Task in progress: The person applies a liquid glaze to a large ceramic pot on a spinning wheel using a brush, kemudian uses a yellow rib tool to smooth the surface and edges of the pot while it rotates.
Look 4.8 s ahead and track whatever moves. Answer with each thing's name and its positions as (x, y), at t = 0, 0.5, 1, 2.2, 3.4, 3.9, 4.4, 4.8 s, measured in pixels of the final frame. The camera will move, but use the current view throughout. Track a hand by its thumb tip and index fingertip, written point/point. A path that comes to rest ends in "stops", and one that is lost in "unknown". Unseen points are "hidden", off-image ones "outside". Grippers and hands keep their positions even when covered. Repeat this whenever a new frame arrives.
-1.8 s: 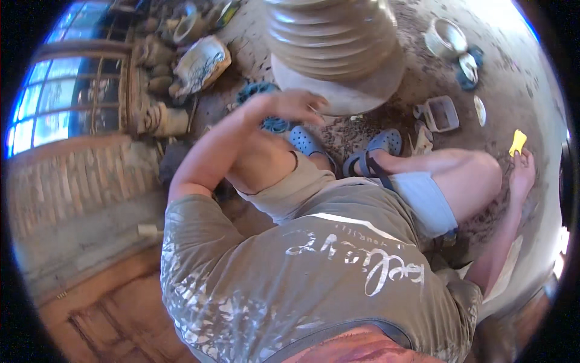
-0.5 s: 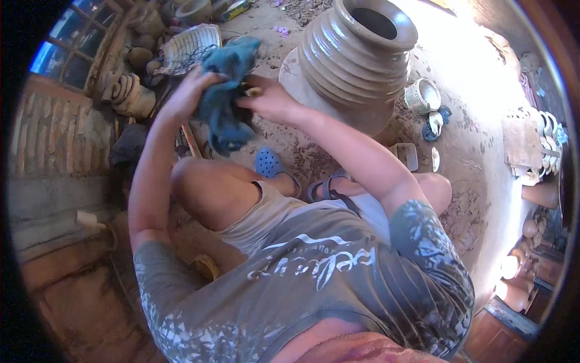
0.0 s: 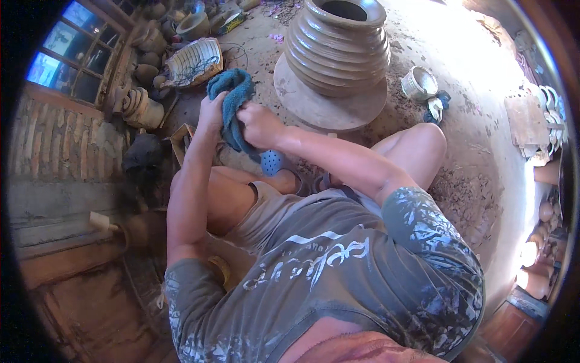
yellow rib tool: (282, 93) (318, 102) (357, 115) (384, 135) (407, 128) (384, 78) (380, 77) (379, 84)
teal cloth: (235, 104) (253, 126) (274, 125) stops
large ribbed clay pot: (337, 44) (337, 44) (337, 44) (337, 44) (309, 45) (295, 41) (301, 39) (323, 41)
round pottery wheel: (330, 102) (330, 102) (330, 102) (330, 102) (342, 104) (319, 106) (318, 107) (332, 108)
left hand: (224, 88)/(230, 87) (251, 102)/(254, 99) (345, 132)/(346, 131) (365, 125)/(362, 131) (286, 110)/(284, 101) (274, 88)/(277, 93) (266, 89)/(280, 94) (312, 126)/(319, 135)
right hand: (238, 126)/(232, 117) (277, 117)/(272, 105) (368, 104)/(364, 90) (392, 136)/(386, 136) (411, 130)/(411, 132) (383, 80)/(385, 75) (379, 76)/(378, 69) (374, 83)/(374, 76)

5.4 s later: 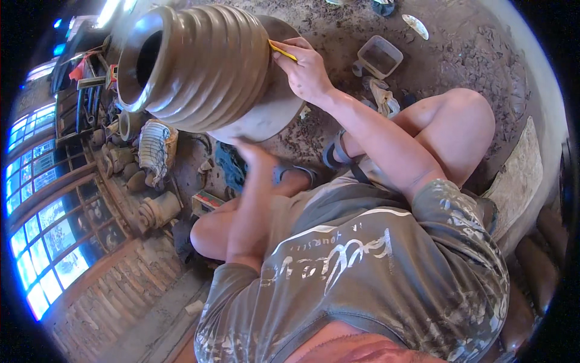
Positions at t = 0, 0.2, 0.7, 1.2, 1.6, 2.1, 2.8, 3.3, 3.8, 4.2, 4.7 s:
yellow rib tool: (283, 52) (277, 54) (278, 56) (279, 59) (283, 40) (278, 41) (278, 50) (281, 50) (286, 58) (287, 55) (279, 62)
large ribbed clay pot: (194, 67) (189, 69) (192, 71) (193, 66) (195, 68) (198, 64) (195, 69) (205, 65) (215, 64) (220, 55) (214, 58)
left hand: (233, 135)/(254, 122) (228, 132)/(242, 124) (224, 134)/(241, 122) (215, 136)/(230, 121) (217, 140)/(233, 124) (207, 135)/(224, 120) (266, 130)/(286, 125) (265, 128)/(278, 123) (260, 129)/(277, 121) (221, 135)/(238, 123) (225, 133)/(241, 122)

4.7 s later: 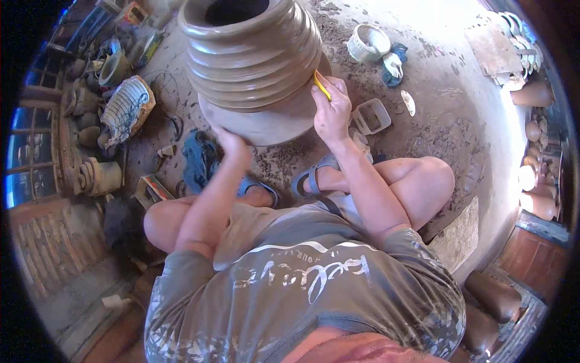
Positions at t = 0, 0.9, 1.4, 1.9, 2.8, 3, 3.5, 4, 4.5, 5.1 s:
yellow rib tool: (322, 85) (334, 64) (336, 74) (332, 72) (335, 80) (329, 78) (328, 79) (331, 80) (330, 64) (334, 69)
large ribbed clay pot: (251, 49) (254, 47) (254, 54) (251, 52) (257, 51) (253, 50) (252, 55) (258, 51) (254, 54) (263, 53)
left hand: (218, 122)/(233, 120) (209, 118)/(223, 115) (206, 118)/(225, 112) (209, 119)/(223, 114) (227, 128)/(242, 124) (244, 135)/(256, 133) (264, 138)/(276, 140) (272, 143)/(286, 150) (239, 133)/(256, 135) (213, 124)/(226, 119)
right hand: (319, 88)/(320, 73) (329, 65)/(327, 52) (330, 75)/(330, 61) (327, 72)/(327, 58) (327, 80)/(329, 67) (322, 79)/(323, 65) (323, 79)/(324, 64) (327, 80)/(328, 66) (327, 66)/(327, 52) (328, 69)/(328, 54)

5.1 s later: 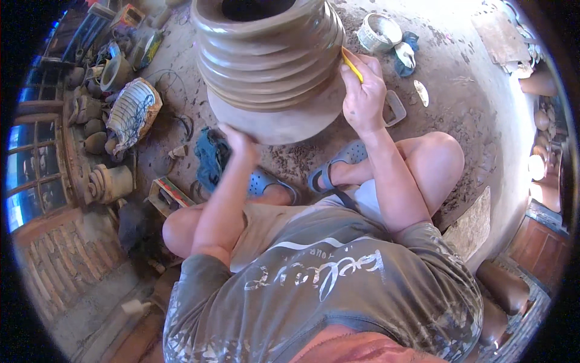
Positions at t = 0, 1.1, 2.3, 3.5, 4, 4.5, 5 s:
yellow rib tool: (352, 65) (348, 72) (360, 47) (345, 54) (353, 60) (343, 59) (343, 68)
left hand: (223, 125)/(235, 118) (277, 142)/(289, 140) (227, 121)/(242, 119) (292, 140)/(307, 143) (282, 139)/(294, 143) (250, 135)/(264, 132) (232, 121)/(249, 117)
right hand: (345, 66)/(344, 50) (341, 73)/(341, 58) (359, 51)/(354, 37) (342, 56)/(337, 39) (346, 60)/(343, 44) (335, 61)/(335, 46) (335, 68)/(335, 53)

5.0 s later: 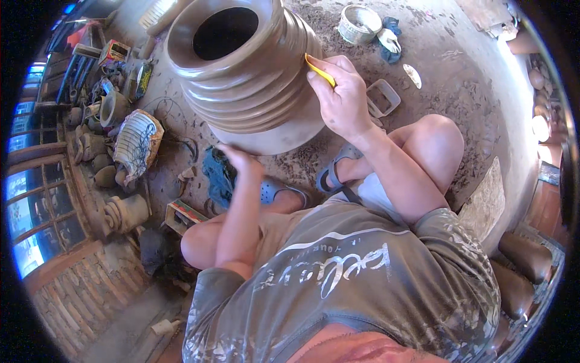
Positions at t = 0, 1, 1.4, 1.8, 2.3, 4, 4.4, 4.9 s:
yellow rib tool: (320, 71) (325, 50) (326, 47) (323, 50) (328, 52) (319, 62) (310, 66) (316, 36)
large ribbed clay pot: (241, 62) (253, 55) (260, 58) (258, 60) (261, 64) (251, 57) (248, 56) (257, 59)
left hand: (231, 140)/(246, 132) (225, 140)/(240, 132) (224, 137)/(240, 130) (231, 141)/(249, 134) (224, 139)/(240, 132) (274, 149)/(285, 149) (282, 147)/(296, 150) (269, 147)/(280, 148)
right hand: (312, 73)/(310, 58) (320, 55)/(315, 40) (322, 52)/(313, 36) (315, 53)/(308, 39) (320, 55)/(311, 40) (314, 66)/(307, 50) (307, 70)/(300, 53) (315, 39)/(306, 28)

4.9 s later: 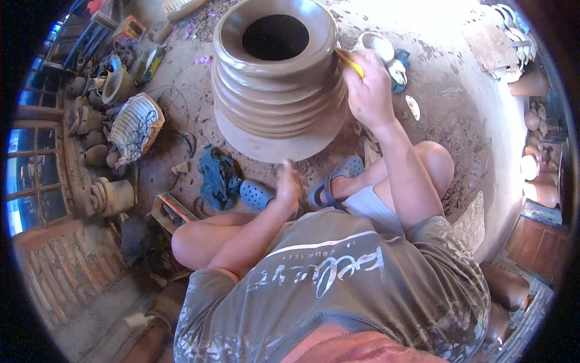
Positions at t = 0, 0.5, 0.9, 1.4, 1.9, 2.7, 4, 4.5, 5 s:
yellow rib tool: (350, 63) (343, 71) (339, 76) (344, 74) (335, 77) (339, 41) (332, 63) (333, 65) (344, 59)
large ribbed clay pot: (276, 67) (274, 69) (270, 69) (273, 66) (266, 68) (261, 65) (260, 63) (258, 68) (259, 60)
left hand: (272, 155)/(281, 157) (283, 160)/(293, 163) (287, 159)/(297, 165) (271, 153)/(282, 156) (263, 151)/(274, 150) (219, 133)/(228, 130) (279, 157)/(291, 158) (278, 156)/(289, 156) (265, 152)/(276, 153)
right hand: (349, 65)/(343, 52) (335, 73)/(331, 58) (335, 78)/(331, 61) (339, 76)/(335, 60) (333, 80)/(328, 63) (334, 47)/(328, 33) (328, 65)/(321, 51) (329, 66)/(323, 51) (340, 62)/(337, 49)

